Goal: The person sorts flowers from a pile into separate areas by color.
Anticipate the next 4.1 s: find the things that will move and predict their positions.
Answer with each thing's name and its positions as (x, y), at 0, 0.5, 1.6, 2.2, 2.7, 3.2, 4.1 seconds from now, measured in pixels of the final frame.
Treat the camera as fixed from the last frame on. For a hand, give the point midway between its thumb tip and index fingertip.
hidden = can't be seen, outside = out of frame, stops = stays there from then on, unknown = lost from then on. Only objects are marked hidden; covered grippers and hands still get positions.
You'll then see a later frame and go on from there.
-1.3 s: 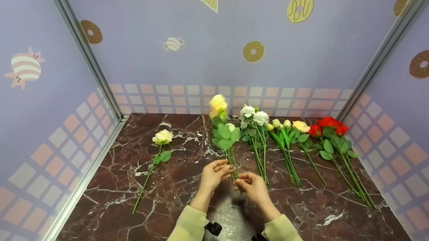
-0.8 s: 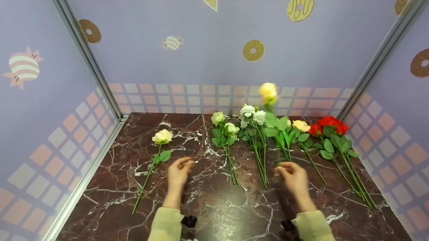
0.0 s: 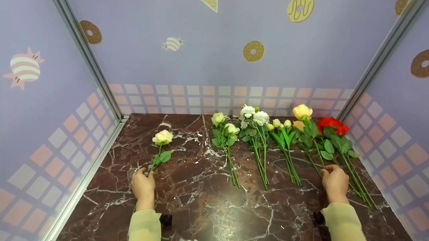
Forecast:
peach-yellow rose: (314, 143) (310, 150) stops
pale cream rose: (153, 165) (153, 165) (157, 160) (180, 141) (213, 144) (223, 146) (308, 139)
left hand: (146, 167) (147, 172) (154, 169) (183, 154) (217, 156) (228, 160) (169, 142)
right hand: (321, 166) (318, 173) (316, 168) (272, 165) (226, 178) (228, 181) (304, 162)

